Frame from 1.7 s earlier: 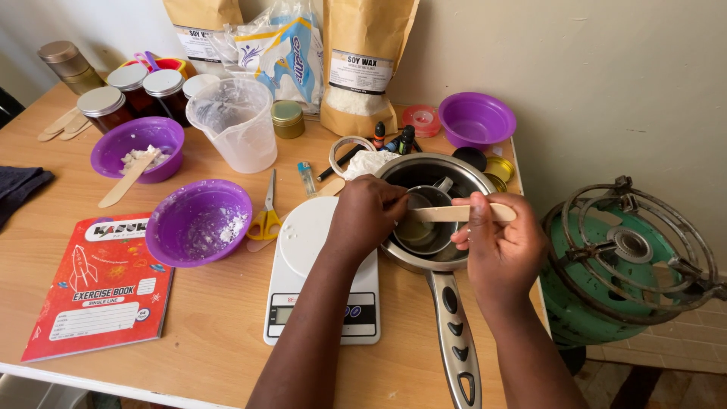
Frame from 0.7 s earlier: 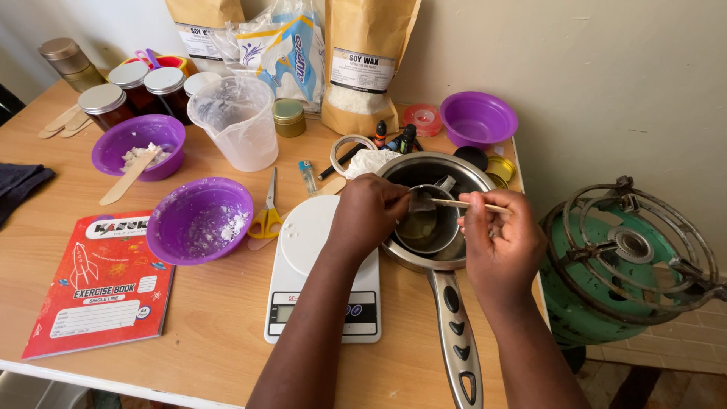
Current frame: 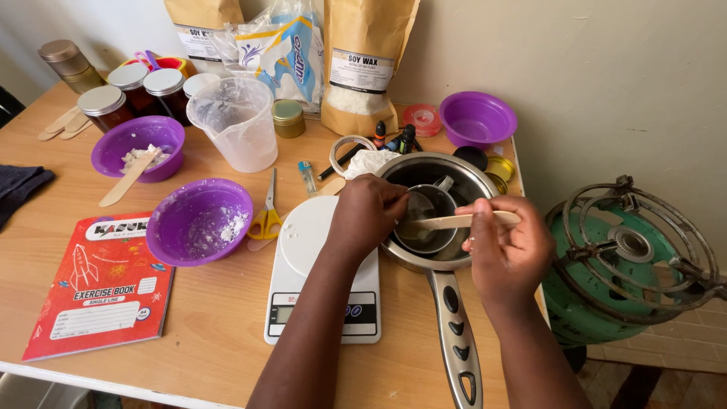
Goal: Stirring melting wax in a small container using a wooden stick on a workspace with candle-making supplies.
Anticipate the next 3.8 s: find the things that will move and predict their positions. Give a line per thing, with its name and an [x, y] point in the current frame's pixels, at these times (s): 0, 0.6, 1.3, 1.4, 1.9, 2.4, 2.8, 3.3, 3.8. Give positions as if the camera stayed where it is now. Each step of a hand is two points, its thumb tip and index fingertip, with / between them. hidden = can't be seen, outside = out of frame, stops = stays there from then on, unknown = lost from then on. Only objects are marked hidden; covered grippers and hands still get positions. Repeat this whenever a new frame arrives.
flat wooden stick: [460, 222] [459, 214] [452, 218] [451, 219] [456, 214] [462, 213] [456, 218] [462, 207] [457, 218]
right hand: [482, 206]/[481, 210] [474, 201]/[471, 207] [469, 203]/[468, 208] [469, 202]/[466, 209] [475, 198]/[474, 205] [486, 199]/[482, 204] [476, 197]/[474, 206] [482, 196]/[481, 201] [479, 196]/[474, 209]

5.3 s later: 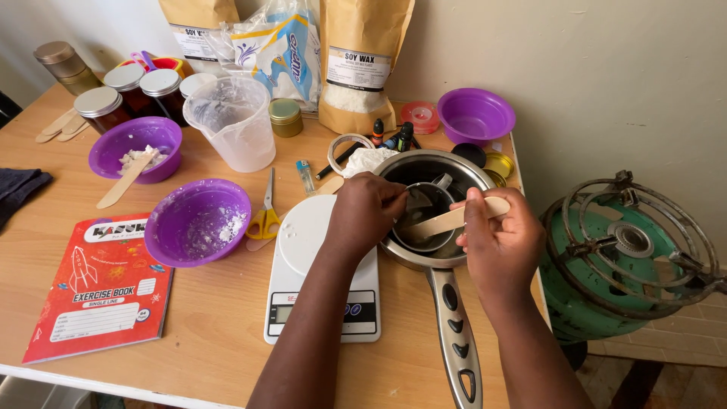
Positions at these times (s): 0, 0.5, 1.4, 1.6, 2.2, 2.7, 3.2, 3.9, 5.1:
flat wooden stick: [456, 218] [459, 207] [455, 218] [457, 213] [460, 203] [463, 209] [455, 219] [451, 206] [450, 217]
right hand: [473, 196]/[472, 206] [480, 193]/[479, 198] [473, 195]/[471, 204] [475, 194]/[474, 202] [474, 198]/[474, 203] [484, 197]/[480, 203] [474, 197]/[471, 205] [459, 199]/[460, 200] [469, 198]/[468, 203]

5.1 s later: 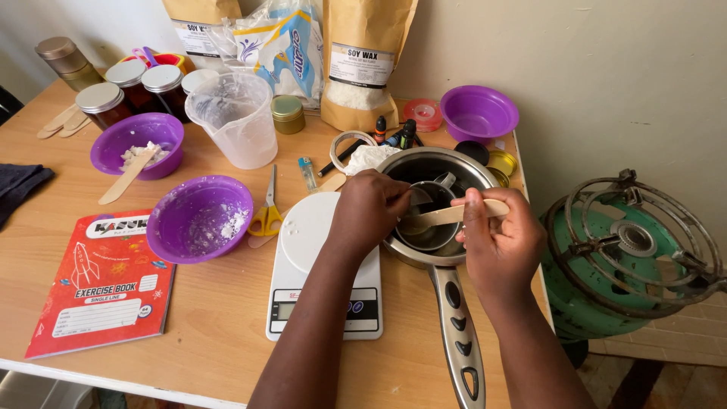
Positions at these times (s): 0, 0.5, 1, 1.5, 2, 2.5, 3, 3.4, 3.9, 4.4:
flat wooden stick: [453, 215] [460, 207] [465, 201] [467, 208] [459, 210] [462, 203] [469, 204] [458, 211] [459, 203] [459, 213]
right hand: [473, 195]/[472, 201] [479, 191]/[478, 199] [487, 193]/[484, 198] [490, 197]/[489, 202] [477, 194]/[473, 198] [480, 191]/[478, 196] [491, 196]/[488, 201] [477, 194]/[474, 201] [469, 193]/[465, 195] [487, 216]/[479, 204]

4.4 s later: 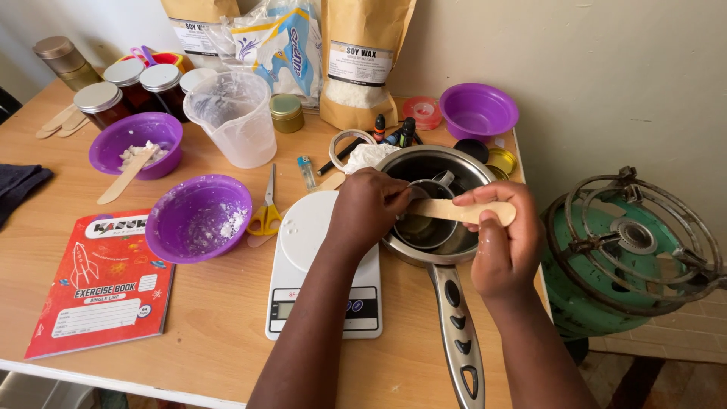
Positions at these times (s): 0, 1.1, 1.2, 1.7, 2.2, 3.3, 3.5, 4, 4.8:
right hand: [487, 214]/[479, 202] [482, 195]/[484, 199] [479, 195]/[481, 199] [479, 188]/[480, 197] [484, 187]/[484, 194] [480, 191]/[477, 201] [466, 192]/[468, 205] stops

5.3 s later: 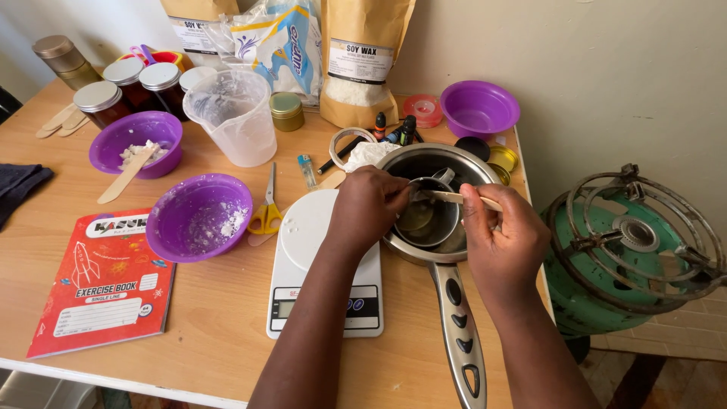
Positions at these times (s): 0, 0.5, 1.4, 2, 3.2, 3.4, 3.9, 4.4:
flat wooden stick: [457, 198] [462, 207] [456, 197] [463, 208] [458, 215] [457, 216] [461, 198] [459, 212]
right hand: [467, 188]/[471, 194] [481, 189]/[475, 200] [472, 186]/[468, 197] [486, 188]/[483, 200] [478, 188]/[478, 201] [475, 188]/[476, 207] [480, 184]/[477, 195] [475, 187]/[475, 199]

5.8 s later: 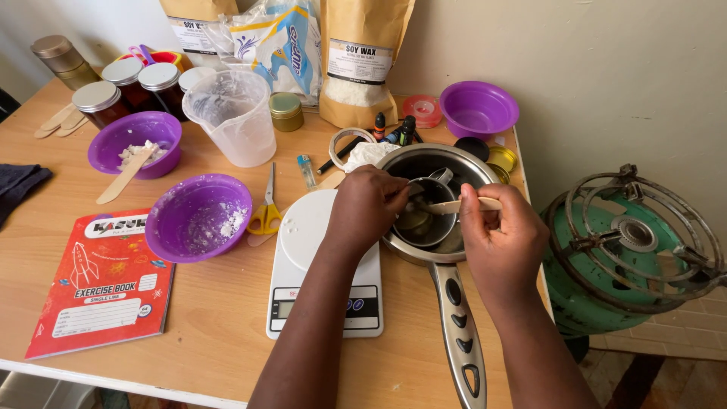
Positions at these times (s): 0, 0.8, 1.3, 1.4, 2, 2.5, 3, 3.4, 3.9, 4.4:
flat wooden stick: [454, 207] [456, 212] [454, 208] [457, 204] [451, 199] [444, 207] [446, 200] [472, 196] [459, 204] [464, 195]
right hand: [469, 188]/[473, 200] [475, 189]/[475, 198] [471, 185]/[475, 199] [474, 183]/[476, 196] [459, 196]/[466, 186] [458, 198]/[461, 166] [466, 200]/[452, 167] [510, 187]/[494, 178] [483, 189]/[469, 183] [497, 191]/[481, 180]

